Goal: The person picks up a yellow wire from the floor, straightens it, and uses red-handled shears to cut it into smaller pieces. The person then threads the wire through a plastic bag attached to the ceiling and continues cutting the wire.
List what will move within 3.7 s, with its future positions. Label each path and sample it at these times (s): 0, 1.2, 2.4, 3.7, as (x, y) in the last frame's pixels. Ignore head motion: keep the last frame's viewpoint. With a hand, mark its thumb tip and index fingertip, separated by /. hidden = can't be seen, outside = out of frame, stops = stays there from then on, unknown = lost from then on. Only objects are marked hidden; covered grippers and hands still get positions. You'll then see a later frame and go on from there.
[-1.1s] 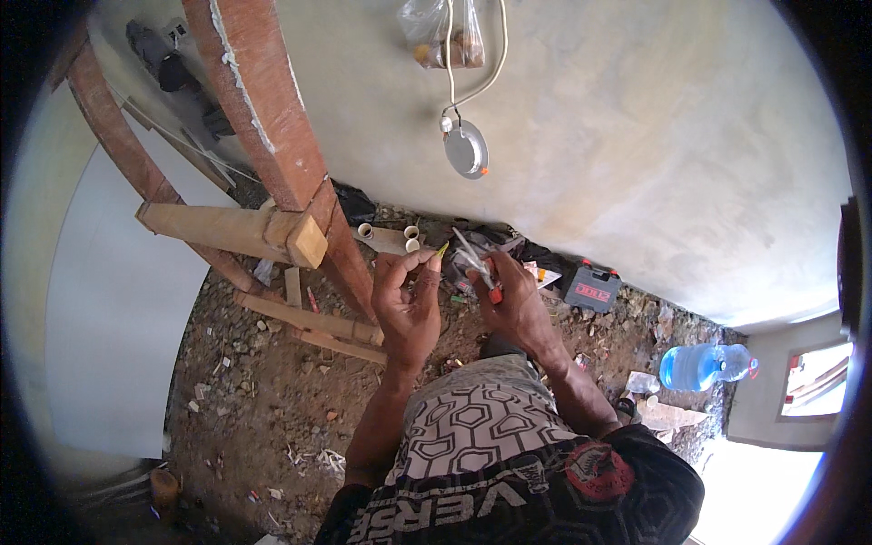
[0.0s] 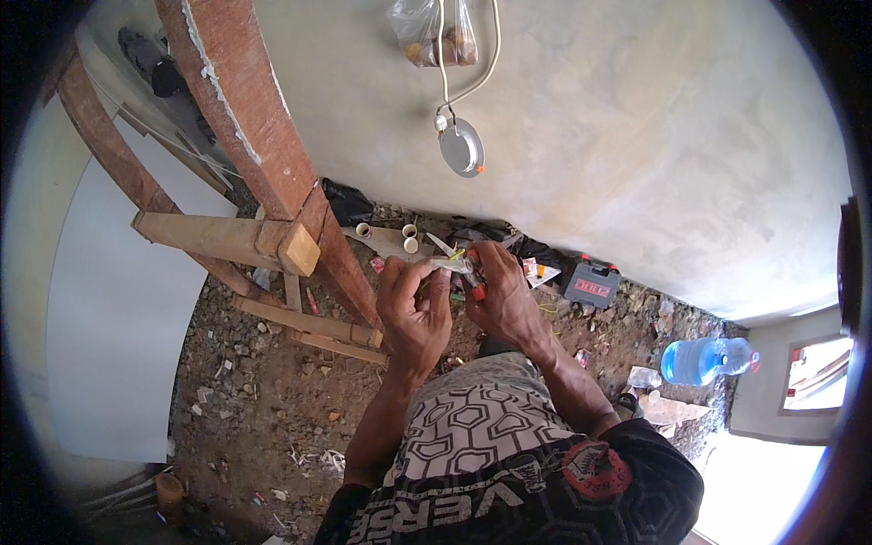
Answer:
red-handled shears: (465, 267) (476, 270) (460, 276) (556, 245)
yellow wire: (452, 258) (454, 270) (447, 259) (501, 231)
left hand: (443, 271)/(438, 265) (443, 289)/(449, 272) (470, 273)/(435, 288) (493, 218)/(502, 206)
right hand: (477, 291)/(473, 254) (488, 283)/(484, 241) (461, 293)/(459, 281) (529, 251)/(521, 258)

